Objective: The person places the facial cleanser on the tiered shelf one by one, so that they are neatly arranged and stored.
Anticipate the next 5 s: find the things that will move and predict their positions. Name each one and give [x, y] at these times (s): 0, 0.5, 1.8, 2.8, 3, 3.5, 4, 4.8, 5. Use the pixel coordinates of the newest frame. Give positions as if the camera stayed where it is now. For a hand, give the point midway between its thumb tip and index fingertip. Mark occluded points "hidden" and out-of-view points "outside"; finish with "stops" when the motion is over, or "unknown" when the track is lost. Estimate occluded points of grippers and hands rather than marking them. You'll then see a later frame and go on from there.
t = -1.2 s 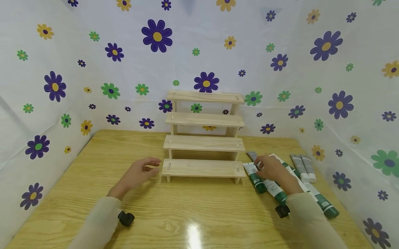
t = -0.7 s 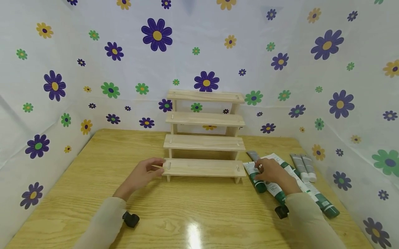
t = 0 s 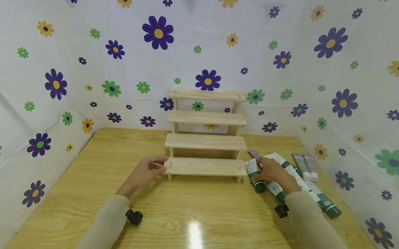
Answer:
white and green cleanser tube: [256, 176] [257, 176] [260, 157] [256, 131] [254, 125] [247, 110] [228, 94] [214, 82] [210, 81]
right hand: [253, 171] [255, 172] [261, 154] [258, 129] [256, 123] [248, 109] [230, 93] [217, 81] [213, 80]

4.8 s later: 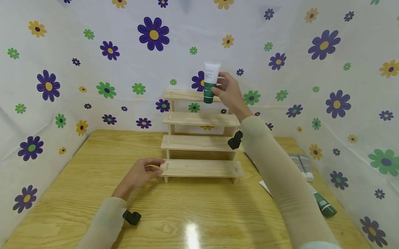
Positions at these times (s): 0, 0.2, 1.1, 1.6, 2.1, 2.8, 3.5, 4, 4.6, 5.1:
white and green cleanser tube: [210, 83] [206, 82] [193, 81] [191, 80] [190, 81] stops
right hand: [213, 82] [209, 81] [197, 81] [194, 82] [193, 84] [190, 84] [199, 89] [217, 110] [246, 133] [253, 149]

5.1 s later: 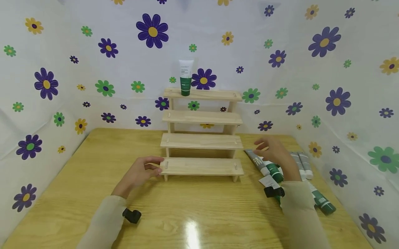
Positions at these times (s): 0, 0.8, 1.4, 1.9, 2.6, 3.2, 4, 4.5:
gray cleanser tube with white cap: [257, 162] [257, 162] [257, 162] [256, 162] [254, 162] [254, 161] [258, 138] [257, 108]
right hand: [252, 147] [258, 156] [260, 159] [259, 160] [256, 162] [256, 162] [260, 142] [259, 116]

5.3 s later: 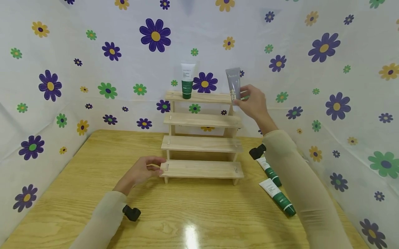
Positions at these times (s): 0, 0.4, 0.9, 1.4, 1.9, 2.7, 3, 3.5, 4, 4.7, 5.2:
gray cleanser tube with white cap: [234, 86] [225, 84] [215, 81] [214, 80] stops
right hand: [237, 96] [227, 91] [217, 88] [215, 88] [215, 88] [213, 87] [213, 87] [215, 90] [226, 92] [239, 112] [252, 128]

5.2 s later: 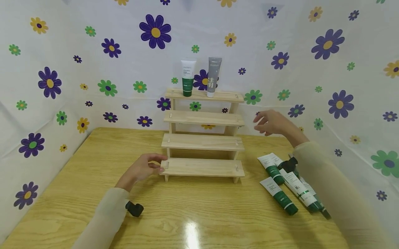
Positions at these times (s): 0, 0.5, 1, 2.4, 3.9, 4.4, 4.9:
white and green cleanser tube: [271, 169] [271, 169] [271, 169] [268, 169] [260, 141] [253, 131] [251, 122]
right hand: [253, 126] [263, 141] [272, 156] [269, 166] [259, 138] [252, 129] [252, 120]

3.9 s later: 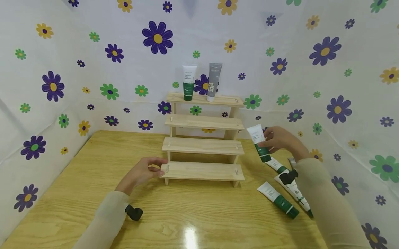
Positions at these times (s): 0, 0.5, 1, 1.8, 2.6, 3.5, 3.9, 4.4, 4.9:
white and green cleanser tube: [259, 144] [252, 134] [250, 125] [248, 109] [243, 93] [235, 85] stops
right hand: [259, 142] [252, 132] [251, 123] [249, 108] [245, 93] [237, 85] stops

